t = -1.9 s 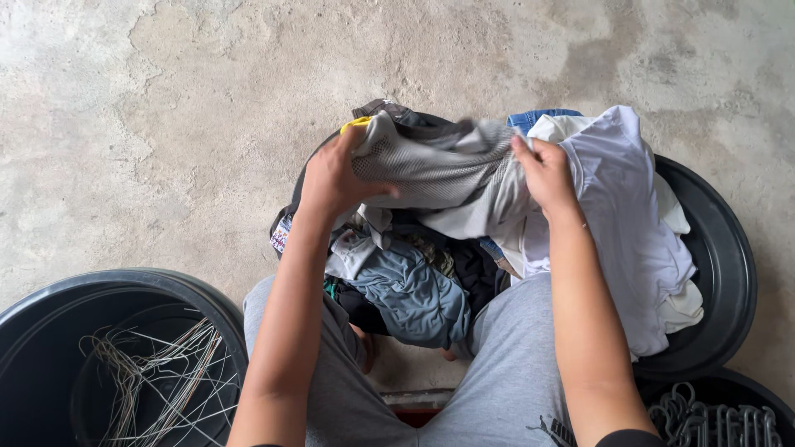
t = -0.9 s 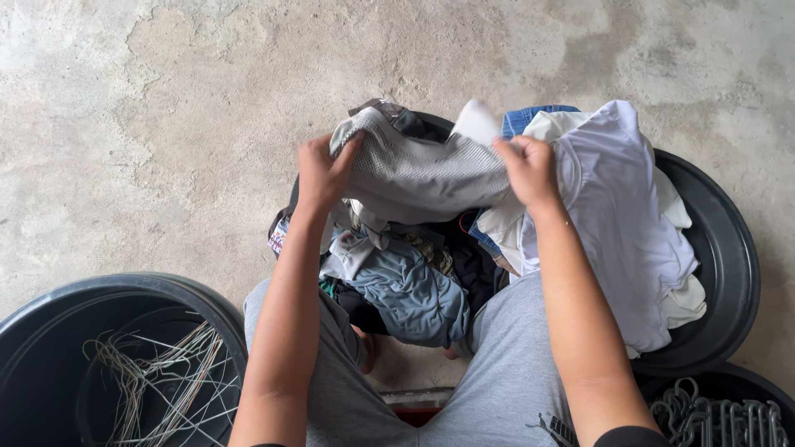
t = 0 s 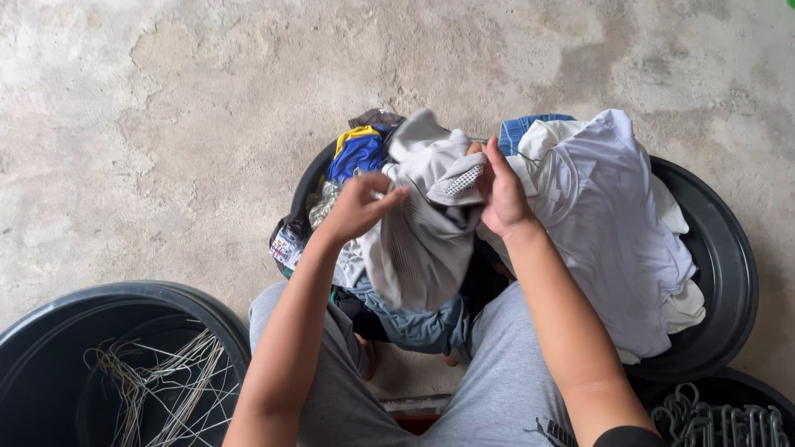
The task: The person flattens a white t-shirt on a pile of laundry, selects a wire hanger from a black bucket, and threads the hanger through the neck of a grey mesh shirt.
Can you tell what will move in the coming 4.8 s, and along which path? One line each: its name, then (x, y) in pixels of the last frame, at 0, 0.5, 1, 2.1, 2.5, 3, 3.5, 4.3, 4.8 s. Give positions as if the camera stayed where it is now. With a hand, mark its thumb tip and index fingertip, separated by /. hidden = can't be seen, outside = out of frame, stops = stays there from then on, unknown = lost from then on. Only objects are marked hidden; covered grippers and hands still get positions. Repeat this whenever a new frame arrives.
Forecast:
grey mesh shirt: (425, 211) (420, 207) (395, 218) (389, 171) (385, 179) (413, 227) (405, 227) (400, 243) (450, 63)
left hand: (408, 197)/(399, 209) (423, 205)/(403, 159) (382, 167)/(382, 158) (281, 140)/(284, 133) (242, 156)/(260, 167) (390, 258)/(384, 228) (385, 239)/(369, 244) (366, 303)/(353, 276) (300, 56)/(311, 57)
right hand: (496, 143)/(475, 163) (484, 158)/(458, 143) (405, 237)/(422, 157) (483, 149)/(495, 124) (517, 151)/(525, 130) (456, 265)/(465, 256) (424, 309)/(421, 276) (456, 307)/(456, 276) (556, 85)/(586, 63)

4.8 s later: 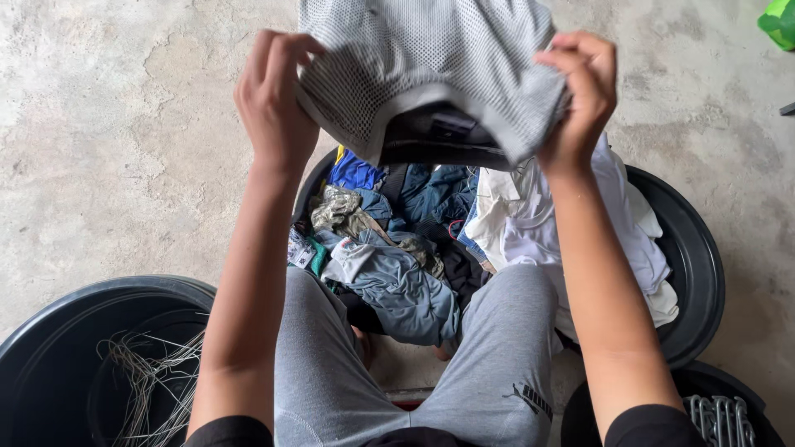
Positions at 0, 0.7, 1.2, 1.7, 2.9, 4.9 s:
grey mesh shirt: (425, 68) (382, 210) (379, 125) (410, 130) (395, 212) (398, 100)
left hand: (302, 61)/(311, 62) (336, 271)/(331, 262) (268, 101)/(261, 98) (314, 192)/(292, 178) (384, 276)/(374, 273) (271, 125)/(277, 115)
right hand: (515, 88)/(536, 70) (462, 262)/(448, 255) (506, 80)/(503, 67) (567, 157)/(551, 144) (414, 304)/(405, 260) (537, 85)/(520, 80)

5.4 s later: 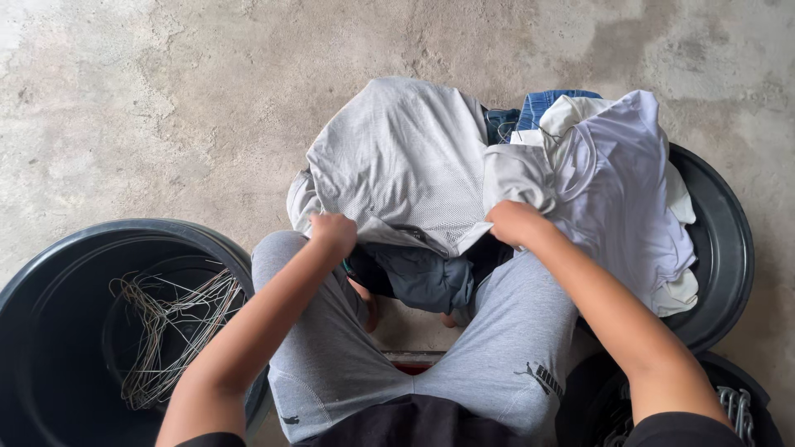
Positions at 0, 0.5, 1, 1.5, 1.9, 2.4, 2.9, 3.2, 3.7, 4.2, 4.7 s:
grey mesh shirt: (404, 168) (404, 166) (402, 165) (404, 152) (409, 120) (420, 59) (395, 172) (394, 167) stops
left hand: (346, 241)/(341, 236) (389, 266)/(380, 246) (370, 261)/(374, 250) (388, 227)/(372, 191) (320, 100)/(318, 112) (339, 139)/(341, 115) (363, 262)/(350, 245) (401, 263)/(390, 246) (390, 228)/(390, 230) (402, 236)/(389, 224) (401, 267)/(395, 246)
right hand: (499, 230)/(492, 230) (422, 254)/(429, 239) (449, 240)/(445, 236) (446, 239)/(447, 192) (498, 90)/(499, 90) (523, 113)/(513, 98) (471, 254)/(475, 238) (425, 249)/(422, 229) (430, 249)/(430, 241) (430, 251)/(430, 240) (426, 262)/(430, 248)

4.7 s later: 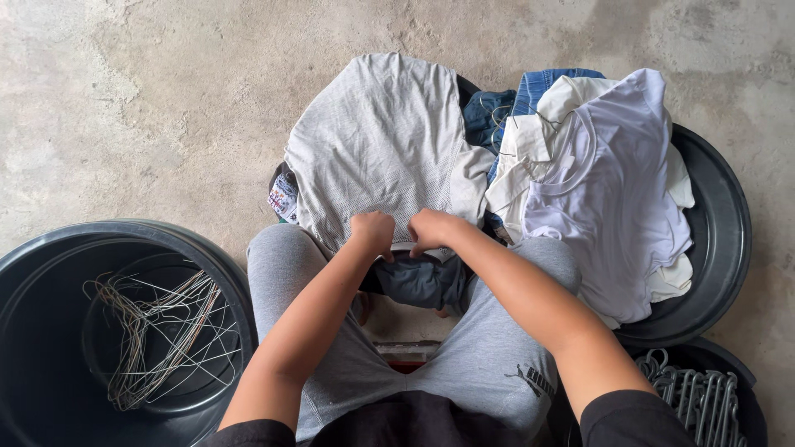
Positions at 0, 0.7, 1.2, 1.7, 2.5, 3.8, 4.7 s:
wire hanger: hidden hidden hidden hidden hidden (118, 301) (142, 247)
left hand: (389, 263)/(382, 239) (385, 254)/(379, 239) (325, 171)/(292, 139) (162, 233)/(97, 228) (172, 332)/(143, 347) (171, 323)/(49, 356) (191, 264)/(59, 280)
right hand: (416, 257)/(420, 241) (416, 248)/(415, 240) (366, 206)/(373, 178) (173, 233)/(151, 187) (180, 318)/(180, 305) (144, 244)/(138, 244) (211, 250)/(113, 177)

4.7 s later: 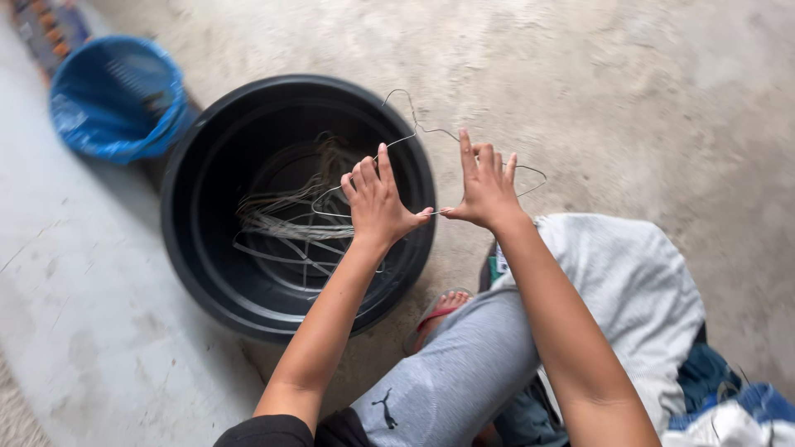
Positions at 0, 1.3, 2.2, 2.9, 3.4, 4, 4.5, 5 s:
wire hanger: (425, 176) (673, 324) (679, 321) (687, 324) (695, 329) (693, 329) (689, 329) (691, 321)
left hand: (430, 215)/(378, 146) (619, 332)/(684, 278) (641, 316)/(686, 288) (653, 323)/(682, 291) (645, 328)/(710, 287) (636, 329)/(704, 288) (637, 327)/(697, 288) (661, 322)/(674, 291)
right hand: (442, 218)/(467, 129) (641, 356)/(736, 347) (658, 346)/(726, 338) (672, 352)/(713, 358) (667, 355)/(742, 360) (663, 355)/(747, 359) (654, 356)/(738, 356) (681, 343)/(706, 353)

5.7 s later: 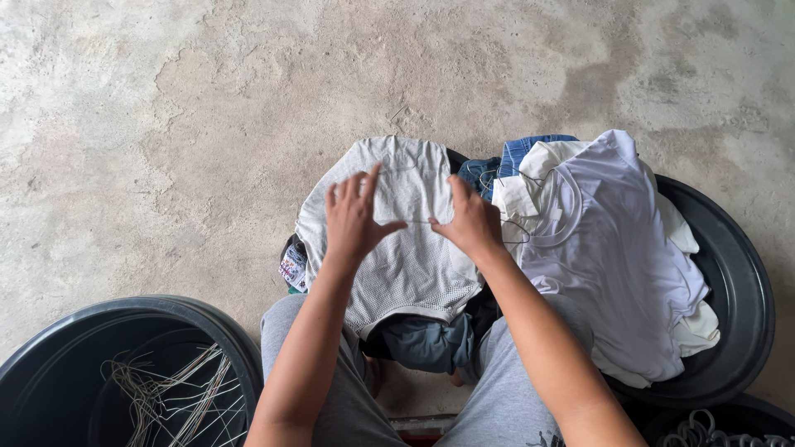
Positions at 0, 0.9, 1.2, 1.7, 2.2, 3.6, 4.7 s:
wire hanger: (414, 195) (387, 195) (380, 200) (390, 198) (394, 207) (433, 173) (479, 179)
left hand: (405, 228)/(374, 163) (296, 171)/(342, 164) (269, 189)/(313, 193) (284, 177)/(324, 184) (300, 177)/(329, 191) (410, 212)/(411, 208) (408, 288)/(395, 256)
right hand: (427, 221)/(450, 179) (398, 230)/(419, 203) (394, 225)/(409, 210) (400, 224)/(421, 206) (403, 226)/(422, 211) (438, 207)/(458, 185) (486, 153)/(475, 167)

